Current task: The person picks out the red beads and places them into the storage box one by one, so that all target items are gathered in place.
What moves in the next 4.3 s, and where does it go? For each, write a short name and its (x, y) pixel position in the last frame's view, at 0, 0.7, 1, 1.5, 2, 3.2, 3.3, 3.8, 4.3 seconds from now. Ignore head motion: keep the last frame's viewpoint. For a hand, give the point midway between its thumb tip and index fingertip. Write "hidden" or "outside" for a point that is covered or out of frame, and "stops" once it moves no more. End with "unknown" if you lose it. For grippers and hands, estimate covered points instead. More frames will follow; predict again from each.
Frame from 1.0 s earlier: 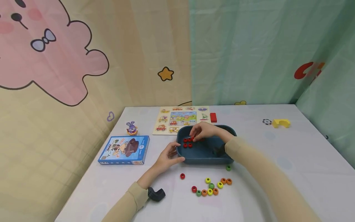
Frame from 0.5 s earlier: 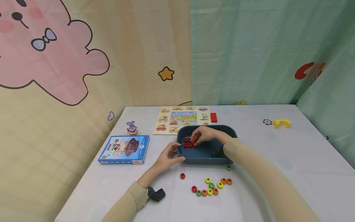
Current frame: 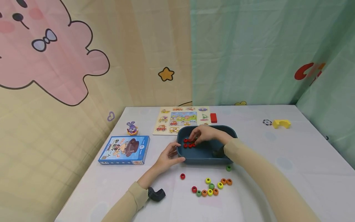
red bead: (194, 189) (194, 189) (194, 189) (194, 189) (194, 187) (197, 135) (196, 138) (198, 144) (199, 145)
right hand: (191, 142) (194, 158) (192, 181) (189, 192) (190, 190) (195, 135) (195, 138) (195, 143) (194, 131)

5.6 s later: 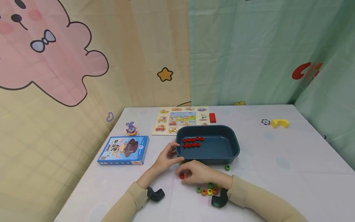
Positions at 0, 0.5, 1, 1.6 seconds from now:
red bead: (181, 176) (181, 177) (195, 157) (201, 135)
right hand: (178, 180) (178, 180) (192, 160) (199, 137)

